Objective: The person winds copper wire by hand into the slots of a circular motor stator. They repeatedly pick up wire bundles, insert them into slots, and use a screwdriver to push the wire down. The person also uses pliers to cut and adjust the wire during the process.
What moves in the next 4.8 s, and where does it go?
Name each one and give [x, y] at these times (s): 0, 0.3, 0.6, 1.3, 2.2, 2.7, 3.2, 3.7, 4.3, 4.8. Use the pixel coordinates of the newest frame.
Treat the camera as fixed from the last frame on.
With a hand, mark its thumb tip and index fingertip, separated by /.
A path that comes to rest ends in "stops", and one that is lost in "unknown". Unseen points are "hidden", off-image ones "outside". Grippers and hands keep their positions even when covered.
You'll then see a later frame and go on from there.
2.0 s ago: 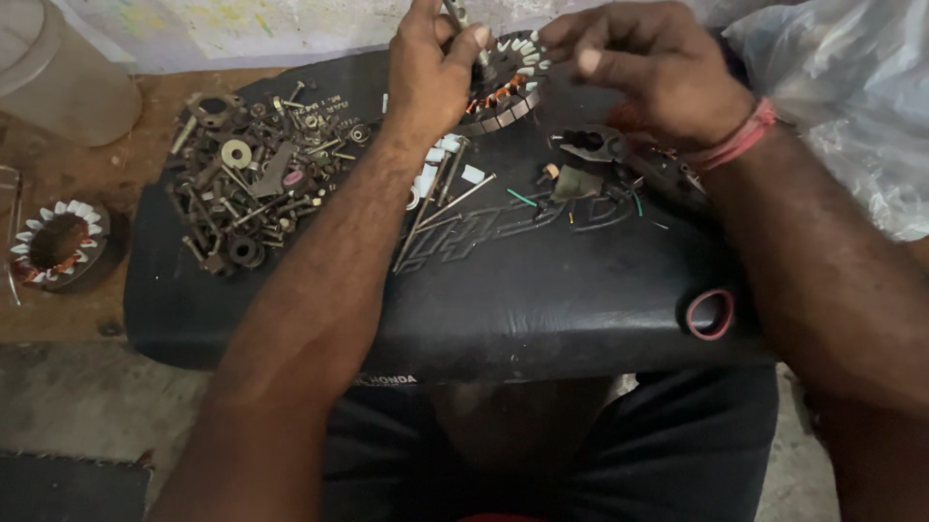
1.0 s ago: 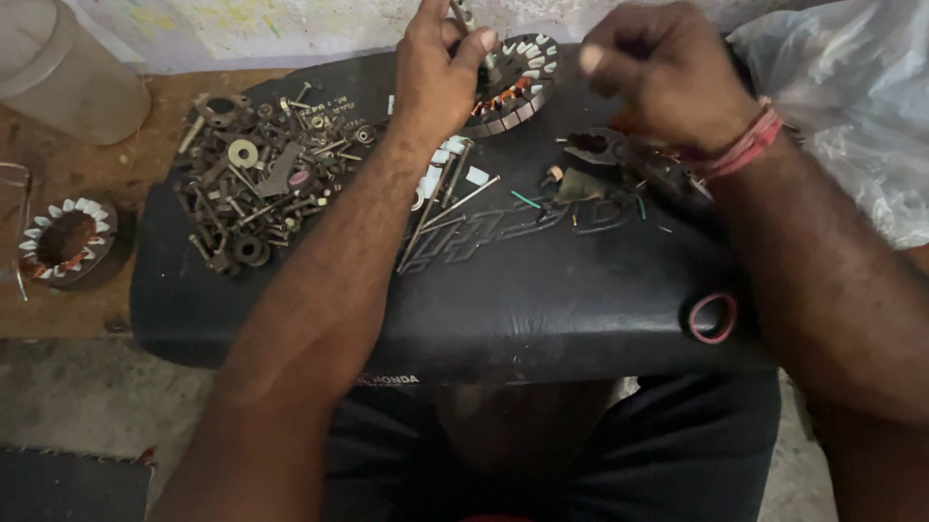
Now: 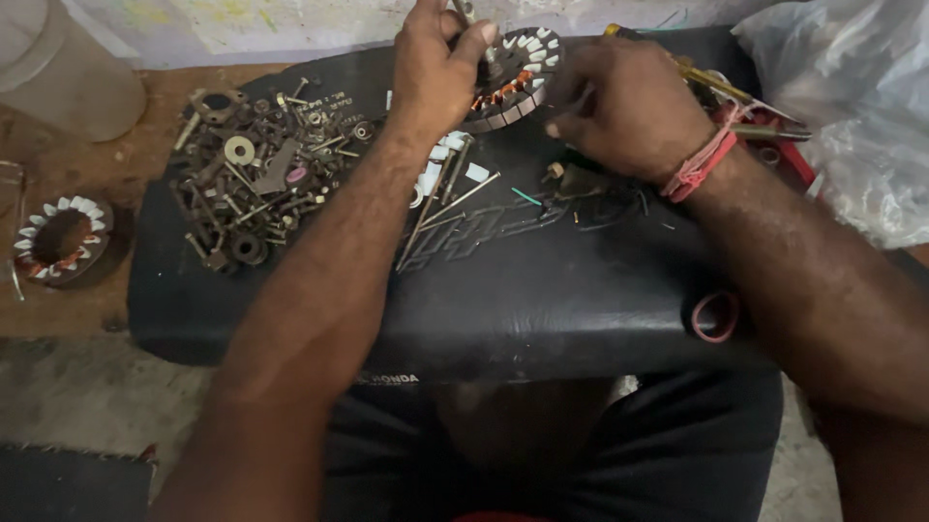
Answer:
motor stator with metal shaft: [502, 77] [503, 77] [498, 77] [474, 73] stops
copper wire bundle: [628, 115] [628, 115] [628, 115] [628, 115] [628, 115] [628, 115] [628, 115] [615, 99] [599, 81] [578, 49]
left hand: [485, 28]/[465, 13] [486, 30]/outside [484, 29]/outside [594, 78]/outside [572, 62]/[570, 37] [574, 51]/[558, 61] [579, 71]/[569, 67] [592, 101]/[594, 80] [601, 112]/[620, 8] [585, 74]/[562, 18]
right hand: [554, 128]/[560, 102] [559, 116]/[556, 105] [576, 85]/[577, 84] [662, 2]/[651, 9] [612, 121]/[566, 46] [628, 98]/[569, 42] unknown

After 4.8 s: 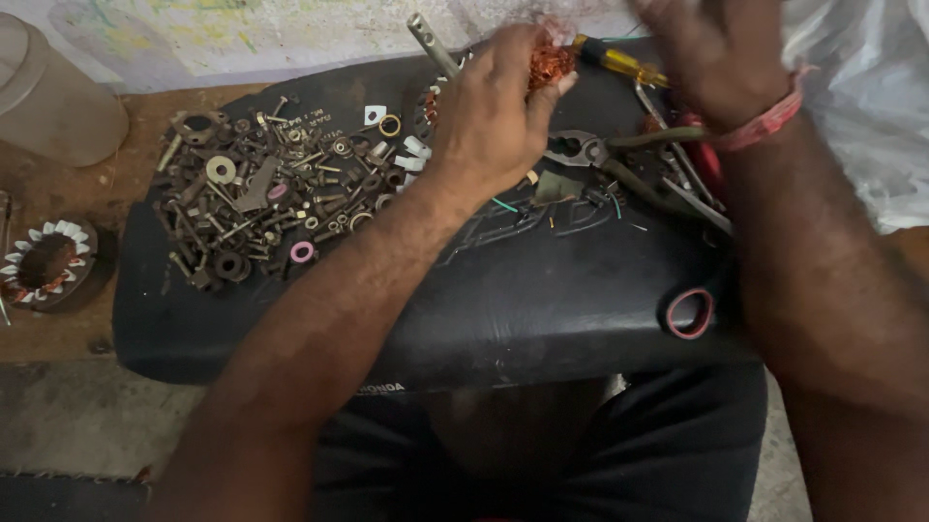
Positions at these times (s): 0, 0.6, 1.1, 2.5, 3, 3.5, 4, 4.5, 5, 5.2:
motor stator with metal shaft: [444, 84] [444, 84] [444, 84] [444, 84] [444, 84] [444, 84] [444, 84] [479, 92] stops
copper wire bundle: [549, 61] [559, 54] [529, 31] [548, 33] [591, 39] [571, 56] [611, 38] hidden hidden hidden
yellow and black screwdriver: [642, 71] [642, 71] [642, 71] [642, 71] [642, 71] [642, 71] [642, 71] [642, 71] [642, 71] [587, 48]
left hand: [558, 84]/[533, 31] [568, 82]/outside [539, 49]/[530, 1] [539, 58]/[520, 34] [578, 117]/[568, 23] [550, 87]/[551, 64] [471, 15]/outside [450, 30]/outside [458, 32]/outside [460, 35]/outside
right hand: [626, 49]/outside [575, 70]/[564, 42] unknown

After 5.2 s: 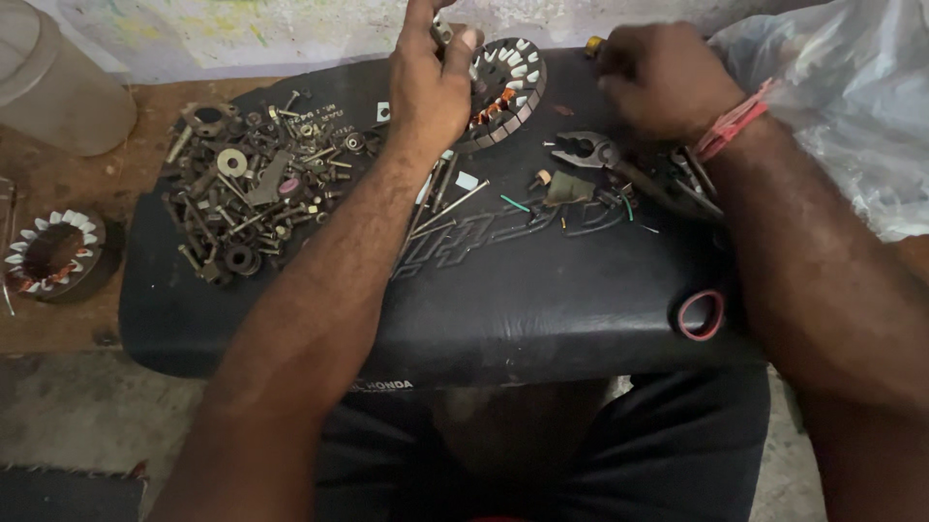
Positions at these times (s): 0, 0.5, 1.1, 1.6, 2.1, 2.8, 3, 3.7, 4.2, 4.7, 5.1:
yellow and black screwdriver: [597, 48] [675, 63] stops
left hand: [469, 33]/outside [472, 30]/[454, 7] [473, 33]/[457, 11] [471, 35]/[459, 22] [474, 33]/[461, 25] [475, 34]/[461, 26] [477, 36]/[459, 27] [475, 35]/[458, 23] stops
right hand: [603, 81]/[603, 62] [545, 122]/[546, 101] [604, 60]/[584, 62] [552, 131]/[552, 107] [545, 122]/[551, 113] [570, 146]/[561, 131] [566, 106]/[565, 109] [598, 27]/[599, 40] [561, 147]/[560, 135] [560, 71]/[568, 70] [545, 141]/[545, 129]

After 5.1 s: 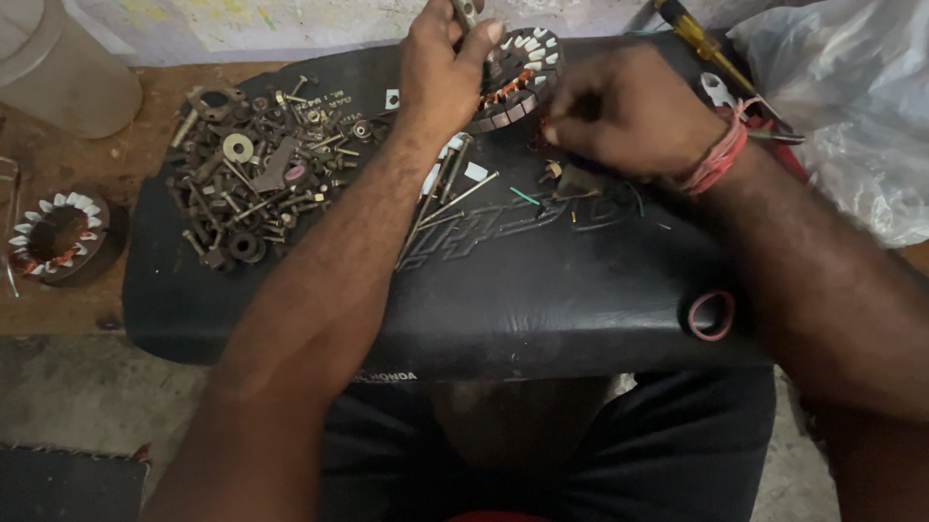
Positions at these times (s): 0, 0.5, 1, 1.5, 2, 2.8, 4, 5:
right hand: [560, 133]/[561, 119] [581, 50]/[587, 59] [624, 14]/[617, 9] [609, 11]/[606, 19] [554, 108]/[553, 101] [610, 135]/[595, 121] [617, 6]/outside [588, 43]/[587, 43]

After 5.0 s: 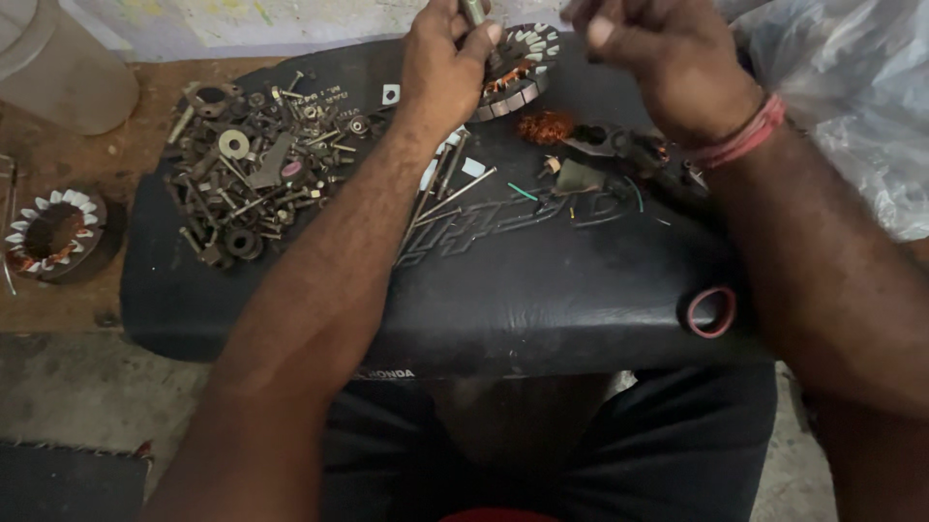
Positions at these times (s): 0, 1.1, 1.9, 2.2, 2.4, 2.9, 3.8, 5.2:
right hand: [586, 34]/[585, 35] [619, 5]/outside [566, 115]/[569, 104] [582, 36]/[580, 47] outside [558, 99]/[578, 77] outside/[600, 16] [606, 45]/[612, 43]

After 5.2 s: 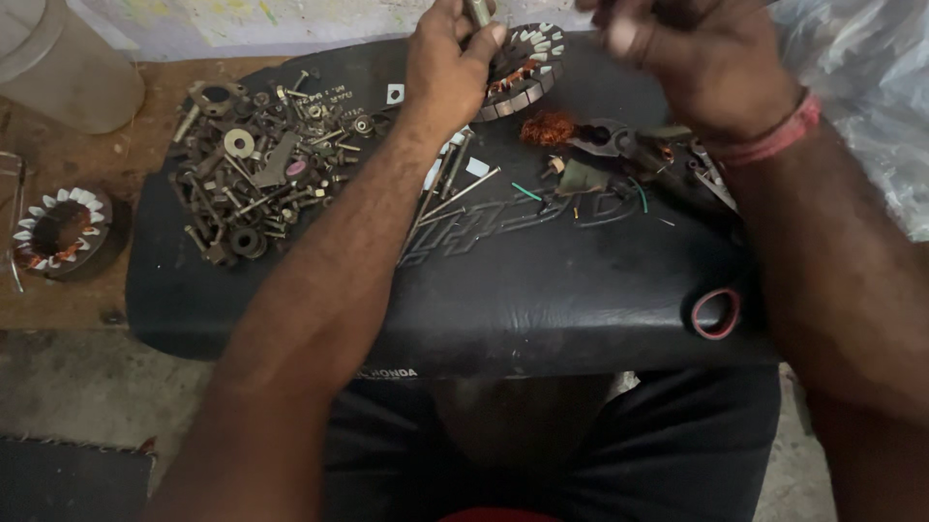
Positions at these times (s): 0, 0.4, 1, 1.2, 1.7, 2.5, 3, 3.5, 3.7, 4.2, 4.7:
motor stator with metal shaft: [508, 70] [505, 69] [510, 69] [507, 69] [510, 70] [509, 70] [510, 70] [510, 68] [507, 69] [505, 71] [527, 67]
left hand: [498, 26]/outside [496, 27]/outside [500, 27]/[489, 8] [497, 28]/[488, 3] [500, 29]/[491, 1] [500, 31]/[492, 10] [499, 29]/[488, 5] [498, 26]/[487, 1] [497, 26]/[490, 3] [483, 8]/[490, 21] [543, 34]/[519, 3]
right hand: [612, 45]/[618, 43] outside [566, 106]/[569, 98] [602, 20]/[594, 26] [624, 128]/[616, 120] [575, 80]/[593, 58] [552, 108]/[572, 93] [587, 156]/[580, 144] [600, 59]/[598, 69] [617, 153]/[611, 152] [657, 76]/[672, 57]

